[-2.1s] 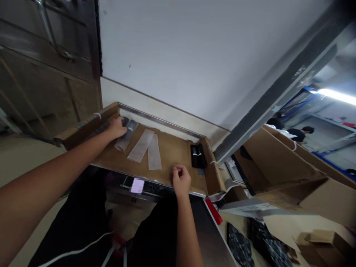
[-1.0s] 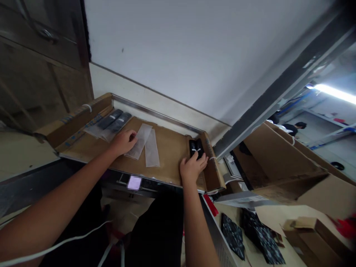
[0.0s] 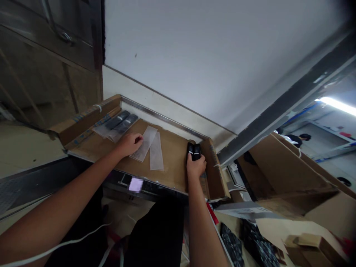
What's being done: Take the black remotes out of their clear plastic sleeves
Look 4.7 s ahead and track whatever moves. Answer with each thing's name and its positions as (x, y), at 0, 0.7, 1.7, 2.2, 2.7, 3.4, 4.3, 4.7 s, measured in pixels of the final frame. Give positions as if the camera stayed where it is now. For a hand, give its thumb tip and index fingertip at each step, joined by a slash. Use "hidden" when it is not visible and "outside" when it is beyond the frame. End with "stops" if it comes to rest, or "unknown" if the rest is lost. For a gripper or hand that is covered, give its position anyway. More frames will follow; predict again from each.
black remote: (197, 154) (201, 153) (171, 157) (171, 155) (172, 155) (166, 153) (156, 149) (152, 145)
clear plastic sleeve: (145, 143) (145, 143) (148, 132) (147, 131) (147, 131) (147, 133) (146, 137) (148, 140)
left hand: (142, 140)/(143, 141) (136, 159)/(140, 156) (157, 146)/(159, 146) (156, 145)/(158, 144) (156, 144)/(158, 144) (159, 148)/(160, 148) (158, 150)/(159, 150) (158, 153)/(156, 152)
right hand: (191, 155)/(200, 155) (200, 160)/(206, 156) (181, 161)/(180, 157) (178, 162)/(179, 155) (181, 159)/(180, 156) (177, 158)/(175, 155) (163, 159)/(163, 153) (155, 155)/(156, 153)

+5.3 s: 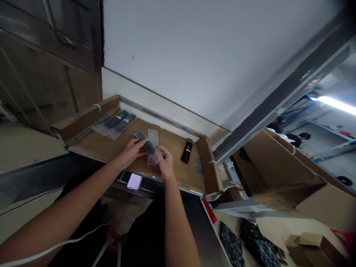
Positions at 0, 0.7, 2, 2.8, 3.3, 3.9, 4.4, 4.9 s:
black remote: (146, 144) hidden (134, 126) stops
black remote: (186, 152) (186, 152) (186, 146) (180, 137) (180, 141) (177, 142) stops
clear plastic sleeve: (148, 146) hidden (131, 130) stops
clear plastic sleeve: (153, 141) (153, 141) (156, 144) (160, 134) stops
right hand: (154, 153)/(155, 147) (158, 156)/(158, 147) (183, 151)/(186, 153) (178, 140)/(180, 143) (178, 146)/(179, 147) (169, 151)/(173, 149) (167, 150)/(172, 147) (167, 148)/(172, 146)

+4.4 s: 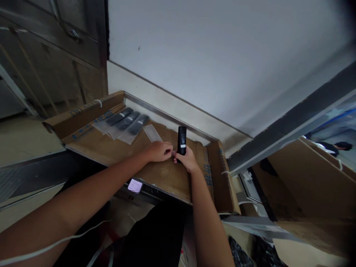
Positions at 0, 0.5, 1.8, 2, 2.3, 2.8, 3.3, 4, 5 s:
black remote: (182, 143) (181, 143) (180, 144) (179, 144) (180, 144) (180, 144) (182, 151) (182, 170) (177, 166)
left hand: (170, 152)/(169, 154) (172, 149)/(170, 151) (169, 154)/(168, 156) (169, 154)/(169, 156) (173, 159)/(172, 154) (169, 155)/(172, 154) (169, 150)/(168, 153) (166, 153)/(171, 155) (165, 152)/(168, 153)
right hand: (172, 153)/(177, 150) (171, 152)/(178, 150) (170, 154)/(176, 151) (170, 154)/(176, 151) (171, 152)/(176, 151) (170, 151)/(175, 150) (183, 150)/(182, 155) (183, 168)/(181, 173) (175, 163)/(176, 157)

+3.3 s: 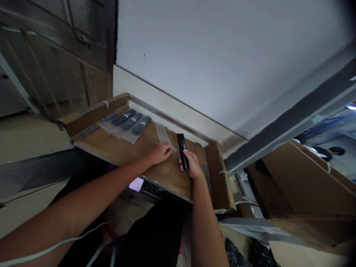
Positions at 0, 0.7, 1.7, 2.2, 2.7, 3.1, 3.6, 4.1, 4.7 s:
black remote: (183, 151) (183, 169) (178, 164) (178, 164) (175, 160) (171, 153) (168, 149) (156, 151) (151, 144)
clear plastic sleeve: (164, 137) (165, 139) (161, 137) (164, 139) (166, 139) (165, 138) (165, 138) (155, 144) (151, 145)
left hand: (170, 150)/(169, 153) (167, 153)/(172, 155) (167, 152)/(170, 152) (170, 155)/(172, 155) (170, 155)/(172, 156) (168, 154)/(170, 155) (163, 149)/(165, 149) (154, 160)/(153, 157) (151, 165)/(151, 162)
right hand: (184, 150)/(183, 155) (183, 167)/(181, 172) (176, 162)/(176, 157) (174, 161)/(178, 156) (181, 152)/(178, 159) (181, 147)/(176, 155) (168, 161)/(172, 153) (157, 164)/(163, 159) (156, 158)/(158, 157)

